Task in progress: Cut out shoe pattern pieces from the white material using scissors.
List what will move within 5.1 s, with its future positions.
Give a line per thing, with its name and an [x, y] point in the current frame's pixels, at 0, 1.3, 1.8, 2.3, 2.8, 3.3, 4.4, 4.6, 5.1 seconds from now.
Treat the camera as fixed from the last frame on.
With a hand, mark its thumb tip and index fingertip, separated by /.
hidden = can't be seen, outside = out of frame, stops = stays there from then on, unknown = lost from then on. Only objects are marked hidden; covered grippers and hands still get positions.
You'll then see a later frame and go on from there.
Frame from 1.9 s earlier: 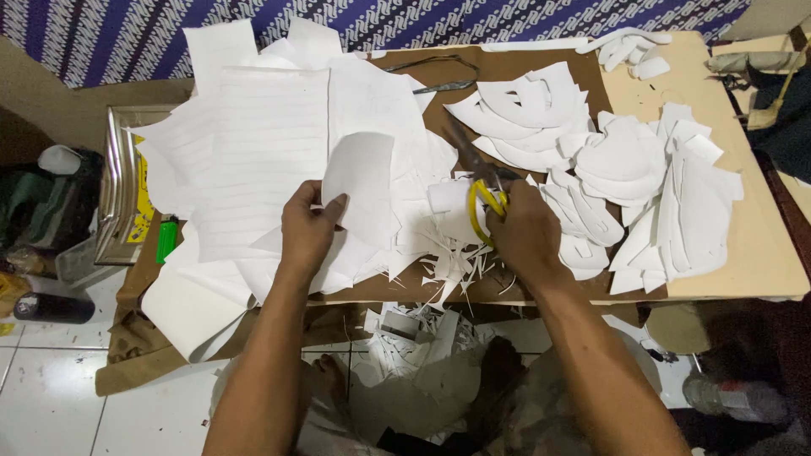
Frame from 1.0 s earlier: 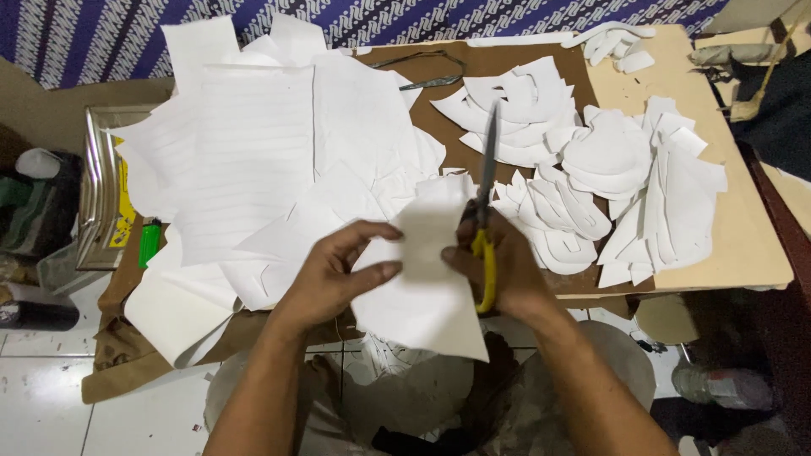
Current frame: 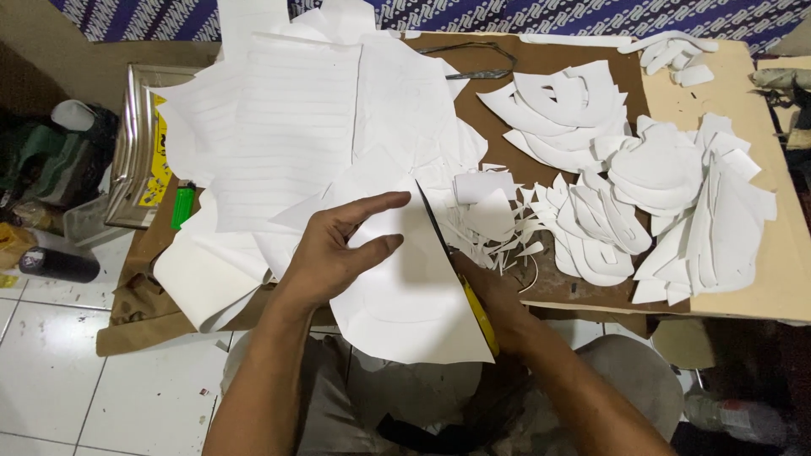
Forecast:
yellow-handled scissors: [456, 266] [482, 236] [626, 211] [492, 256] [457, 272] [462, 271] [457, 272] [457, 274] [459, 280]
curved white material piece: [405, 285] [418, 291] [532, 207] [420, 99] [410, 122] [427, 137] [405, 178] [407, 178] [407, 184]
left hand: [396, 246]/[403, 198] [424, 271]/[426, 198] [505, 272]/[451, 194] [410, 156]/[379, 91] [401, 190]/[377, 139] [416, 199]/[385, 148] [398, 205]/[387, 160] [397, 215]/[391, 151] [392, 223]/[391, 159]
right hand: [450, 248]/[453, 279] [459, 275]/[459, 259] [581, 196]/[587, 216] [492, 255]/[481, 267] [453, 295]/[437, 292] [462, 297]/[444, 272] [455, 290]/[457, 300] [458, 297]/[458, 309] [465, 297]/[452, 305]

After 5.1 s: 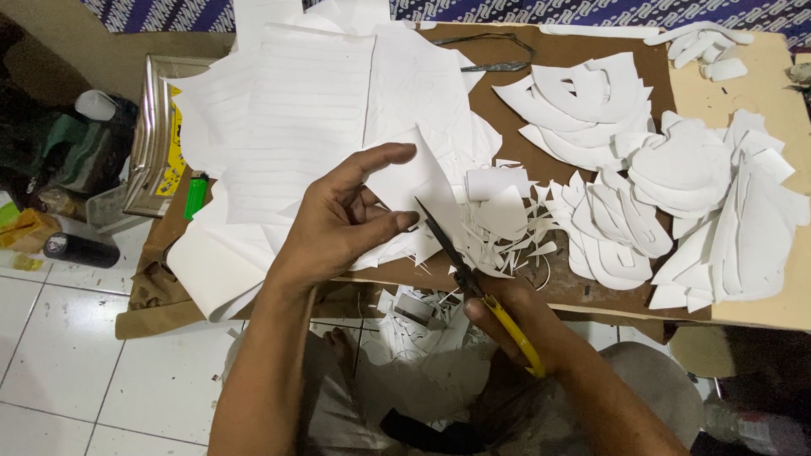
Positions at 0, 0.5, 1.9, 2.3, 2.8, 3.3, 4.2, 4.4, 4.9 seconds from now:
yellow-handled scissors: [468, 280] [473, 282] [476, 279] [476, 280] [478, 275] [480, 272] [487, 276] [485, 275] [470, 276]
curved white material piece: [416, 180] [416, 185] [455, 180] [430, 181] [447, 166] [447, 161] [466, 188] [466, 189] [448, 195]
left hand: [399, 219]/[399, 154] [400, 220]/[402, 159] [422, 234]/[440, 180] [415, 218]/[428, 169] [424, 224]/[422, 150] [432, 223]/[421, 145] [443, 228]/[435, 158] [443, 228]/[436, 156] [419, 223]/[420, 155]
right hand: [473, 298]/[460, 305] [470, 312]/[485, 321] [487, 301]/[480, 275] [485, 306]/[473, 283] [475, 302]/[476, 312] [475, 299]/[481, 311] [479, 298]/[461, 291] [477, 297]/[462, 290] [463, 315]/[473, 325]

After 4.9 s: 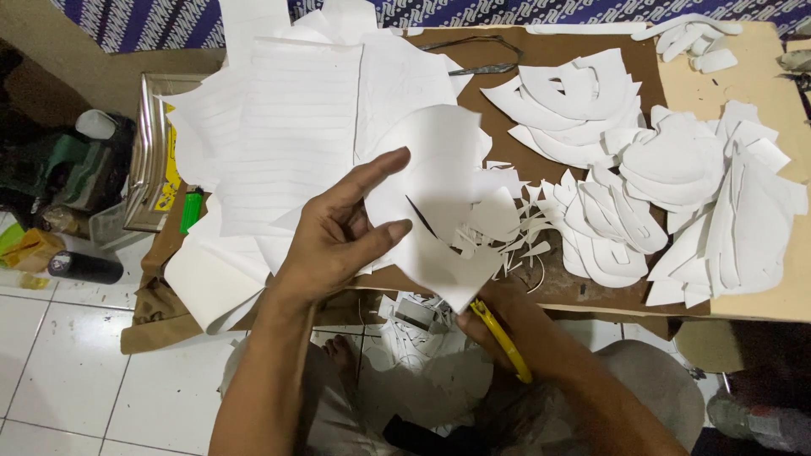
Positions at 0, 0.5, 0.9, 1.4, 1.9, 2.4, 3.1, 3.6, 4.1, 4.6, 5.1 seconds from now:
yellow-handled scissors: [461, 279] [471, 279] [479, 279] [478, 282] [473, 282] [474, 287] [474, 288] [479, 286] [475, 284] [473, 285] [466, 289]
curved white material piece: [431, 200] [438, 210] [447, 220] [447, 220] [455, 206] [449, 219] [454, 225] [462, 211] [467, 199] [467, 193] [452, 177]
left hand: [403, 229]/[401, 162] [416, 238]/[409, 160] [432, 244]/[426, 163] [413, 226]/[412, 169] [419, 232]/[419, 167] [411, 240]/[425, 178] [414, 243]/[432, 180] [431, 239]/[430, 172] [418, 232]/[422, 174] [428, 226]/[421, 166] [411, 240]/[417, 177]
right hand: [455, 319]/[466, 328] [461, 327]/[463, 311] [455, 316]/[454, 295] [459, 313]/[456, 286] [461, 312]/[452, 277] [462, 319]/[450, 285] [462, 312]/[453, 279] [469, 319]/[462, 284] [466, 306]/[454, 306] [467, 310]/[452, 289] [463, 317]/[469, 321]

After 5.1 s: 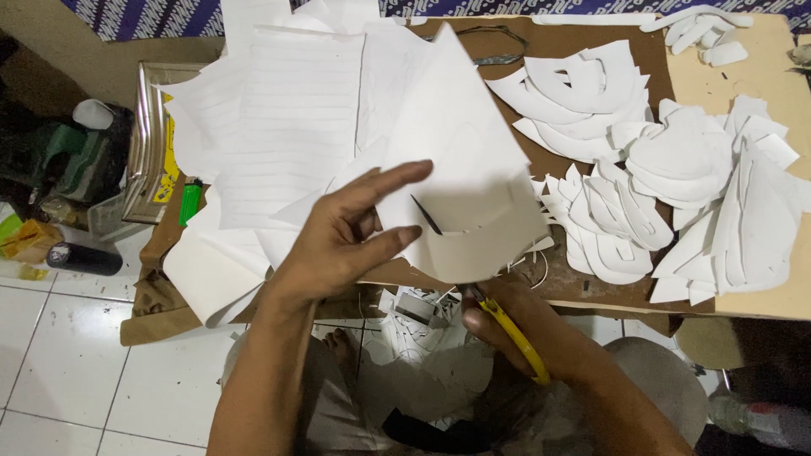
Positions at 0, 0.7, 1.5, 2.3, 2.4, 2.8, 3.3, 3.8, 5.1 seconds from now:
yellow-handled scissors: [469, 285] [474, 281] [472, 280] [482, 277] [483, 279] [484, 278] [483, 274] [477, 284] [478, 287]
curved white material piece: [456, 171] [469, 164] [449, 168] [463, 187] [464, 190] [458, 190] [467, 203] [430, 224] [449, 257]
left hand: [414, 235]/[421, 171] [437, 233]/[434, 163] [424, 220]/[413, 152] [442, 229]/[426, 162] [445, 232]/[431, 165] [447, 234]/[429, 164] [439, 226]/[425, 164] [391, 215]/[387, 162] [412, 250]/[432, 204]
right hand: [466, 313]/[472, 317] [473, 303]/[456, 260] [468, 302]/[476, 317] [466, 302]/[455, 252] [469, 302]/[464, 262] [470, 300]/[460, 258] [468, 304]/[473, 251] [473, 314]/[474, 305] [489, 326]/[477, 280]

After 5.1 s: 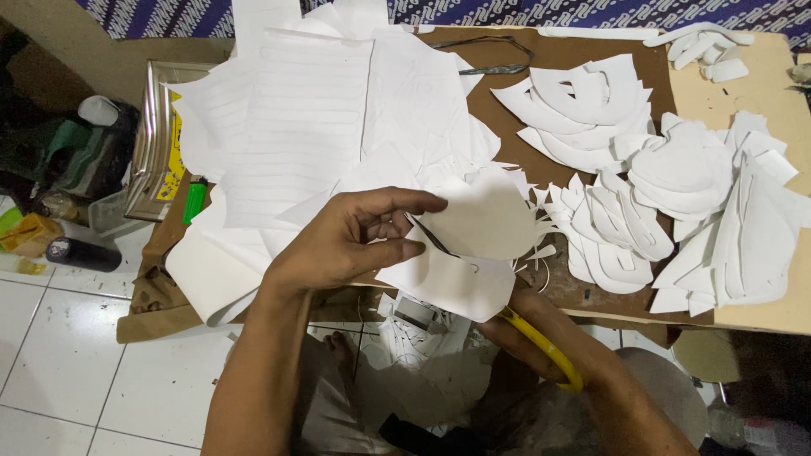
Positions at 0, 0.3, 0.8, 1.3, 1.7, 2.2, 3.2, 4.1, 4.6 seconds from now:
yellow-handled scissors: [482, 291] [481, 290] [487, 291] [493, 288] [492, 286] [495, 271] [469, 271] [475, 268] [507, 227]
curved white material piece: [456, 260] [458, 252] [478, 232] [485, 220] [482, 220] [493, 226] [385, 207] [417, 250] [462, 275]
left hand: [419, 252]/[441, 208] [423, 254]/[444, 189] [429, 238]/[441, 178] [446, 236]/[437, 170] [448, 235]/[439, 170] [465, 244]/[454, 171] [381, 176]/[385, 150] [409, 228]/[406, 161] [467, 273]/[483, 201]
right hand: [492, 330]/[481, 284] [490, 332]/[485, 286] [480, 315]/[463, 296] [482, 311]/[468, 302] [481, 307]/[470, 289] [474, 298]/[473, 297] [456, 302]/[462, 300] [464, 291]/[473, 300] [477, 243]/[488, 249]

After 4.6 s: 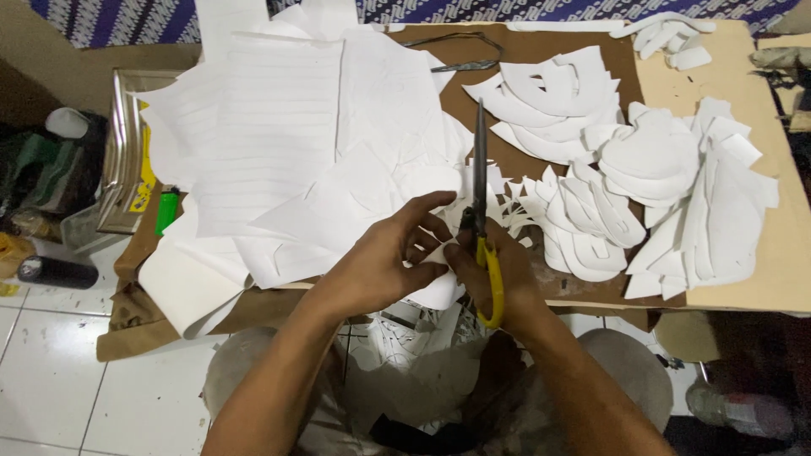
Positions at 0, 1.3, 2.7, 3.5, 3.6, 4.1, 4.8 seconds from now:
yellow-handled scissors: [479, 223] [676, 211] [543, 208] [545, 185] [548, 188] [451, 261] [446, 258]
curved white material piece: [437, 272] [644, 27] [552, 115] stops
angular white material sheet: [329, 209] [329, 209] [354, 194] [430, 170] [434, 171] [356, 165] [344, 156]
left hand: [439, 270]/[452, 198] outside [332, 169]/[324, 168] [434, 263]/[343, 212] [459, 265]/[405, 198] [381, 196]/[340, 144] [397, 203]/[369, 154]
right hand: [451, 240]/[462, 245] [627, 212]/[618, 248] [506, 221]/[509, 227] [473, 202]/[499, 207] [479, 206]/[506, 209] [434, 287]/[428, 288] [440, 283]/[444, 296]

